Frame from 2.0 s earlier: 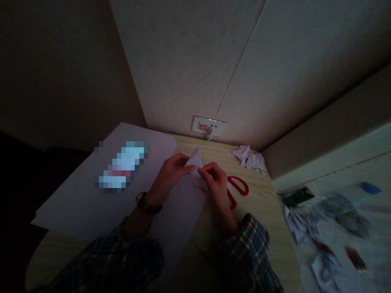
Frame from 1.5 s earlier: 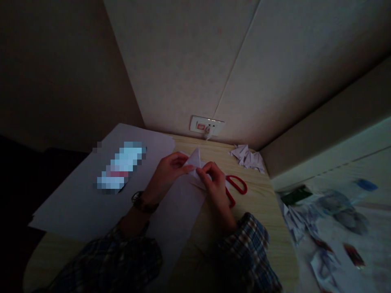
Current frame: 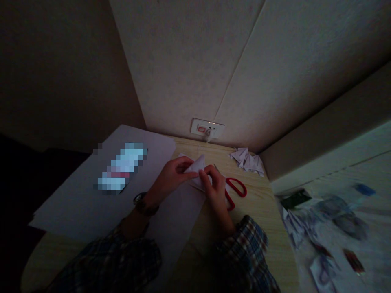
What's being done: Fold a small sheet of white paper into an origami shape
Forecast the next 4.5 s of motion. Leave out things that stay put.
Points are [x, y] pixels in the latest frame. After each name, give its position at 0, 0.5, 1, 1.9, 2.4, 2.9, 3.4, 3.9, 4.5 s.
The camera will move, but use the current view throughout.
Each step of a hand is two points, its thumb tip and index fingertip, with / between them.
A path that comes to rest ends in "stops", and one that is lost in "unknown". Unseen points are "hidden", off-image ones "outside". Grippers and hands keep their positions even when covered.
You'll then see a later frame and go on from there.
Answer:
small folded white origami paper: [197, 165] [198, 168] [199, 169] [193, 169] [192, 171] [191, 174] [195, 170] [199, 169] [198, 171]
left hand: [200, 174]/[197, 167] [198, 172]/[193, 165] [198, 169]/[195, 165] [198, 167]/[194, 170] [194, 165]/[190, 168] [194, 164]/[190, 169] [197, 166]/[195, 168] stops
right hand: [201, 170]/[203, 181] [201, 170]/[204, 181] [201, 171]/[203, 183] [194, 174]/[199, 185] [192, 175]/[197, 187] [190, 178]/[195, 189] [196, 174]/[200, 186] stops

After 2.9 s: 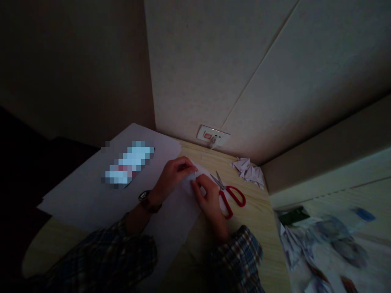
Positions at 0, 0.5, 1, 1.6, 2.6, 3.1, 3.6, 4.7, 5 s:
small folded white origami paper: [194, 177] [199, 174] [202, 174] [201, 175] [205, 174] [204, 174] [202, 167] [207, 166] [206, 166]
left hand: [199, 168]/[194, 172] [201, 170]/[199, 172] [201, 170]/[196, 176] [200, 172]/[199, 174] [199, 169]/[197, 175] [201, 170]/[196, 173] [198, 173]/[195, 176] [205, 175]/[199, 177] [203, 175]/[197, 176]
right hand: [193, 181]/[196, 192] [199, 178]/[201, 190] [204, 175]/[204, 187] [201, 176]/[203, 188] [207, 174]/[208, 186] [206, 175]/[204, 186] [207, 172]/[205, 179] [208, 173]/[206, 183] [210, 173]/[209, 180]

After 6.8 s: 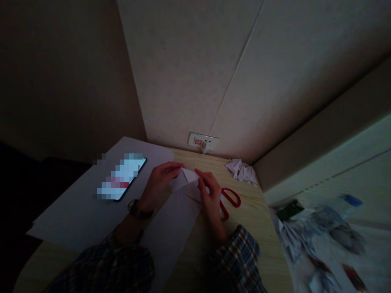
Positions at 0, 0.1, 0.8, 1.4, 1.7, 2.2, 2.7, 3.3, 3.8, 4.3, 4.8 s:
small folded white origami paper: [186, 178] [185, 178] [185, 179] [188, 179] [191, 176] [192, 175] [194, 175] [194, 174] [192, 173] [187, 175] [187, 176]
left hand: [183, 170]/[184, 167] [184, 169]/[183, 167] [187, 171]/[183, 170] [187, 173]/[188, 168] [193, 182]/[192, 165] [193, 180]/[190, 167] [193, 177]/[191, 170] [193, 177]/[190, 168] [190, 180]/[189, 165] [186, 182]/[190, 164] [185, 181]/[190, 168]
right hand: [200, 179]/[194, 171] [199, 179]/[193, 172] [195, 179]/[192, 180] [199, 177]/[196, 180] [203, 175]/[200, 178] [198, 177]/[198, 170] [198, 178]/[197, 171] [198, 179]/[196, 176] [201, 178]/[198, 173] [197, 179]/[195, 174] [197, 179]/[196, 176]

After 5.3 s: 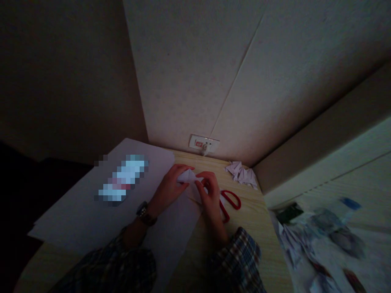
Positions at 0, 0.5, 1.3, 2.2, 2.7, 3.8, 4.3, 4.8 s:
small folded white origami paper: [189, 177] [192, 177] [192, 180] [196, 174] [194, 176] [194, 183] [191, 183] [189, 178]
left hand: [187, 182]/[193, 169] [190, 172]/[194, 172] [196, 184]/[197, 176] [194, 184]/[195, 166] [193, 184]/[191, 171] [195, 186]/[193, 184] [193, 185]/[192, 181] [191, 178]/[185, 166]
right hand: [197, 182]/[196, 178] [200, 181]/[200, 179] [204, 181]/[205, 180] [205, 177]/[205, 183] [204, 177]/[203, 184] [200, 181]/[202, 183] [196, 183]/[198, 185] [191, 184]/[190, 185]

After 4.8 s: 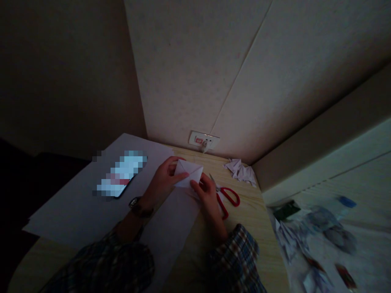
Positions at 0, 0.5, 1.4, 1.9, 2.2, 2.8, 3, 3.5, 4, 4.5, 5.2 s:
left hand: [191, 174]/[185, 162] [193, 177]/[187, 165] [193, 178]/[189, 166] [192, 176]/[188, 165] [193, 180]/[189, 168] [190, 176]/[187, 165] [191, 179]/[188, 165] [191, 178]/[189, 166] [191, 176]/[188, 166] [191, 178]/[189, 167] [192, 180]/[191, 172]
right hand: [191, 181]/[190, 182] [196, 178]/[194, 183] [196, 178]/[195, 182] [193, 179]/[192, 182] [204, 175]/[203, 186] [199, 177]/[200, 188] [197, 178]/[197, 186] [195, 178]/[195, 184] [193, 178]/[192, 182] [197, 177]/[199, 183] [195, 178]/[195, 178]

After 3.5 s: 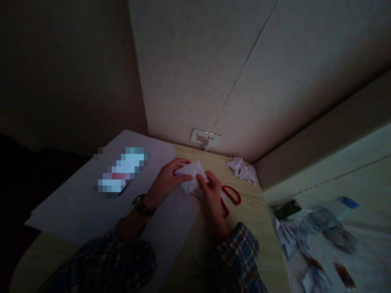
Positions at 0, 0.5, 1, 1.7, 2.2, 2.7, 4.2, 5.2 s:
left hand: [193, 176]/[190, 164] [192, 174]/[190, 164] [193, 175]/[191, 165] [194, 178]/[192, 170] [193, 176]/[188, 169] [192, 171]/[190, 168] [192, 174]/[189, 173] [194, 176]/[183, 180]
right hand: [197, 176]/[196, 181] [195, 176]/[194, 179] [198, 175]/[200, 181] [196, 176]/[196, 176] [195, 177]/[198, 181] [199, 175]/[200, 177] [202, 174]/[202, 173] [197, 177]/[197, 177]

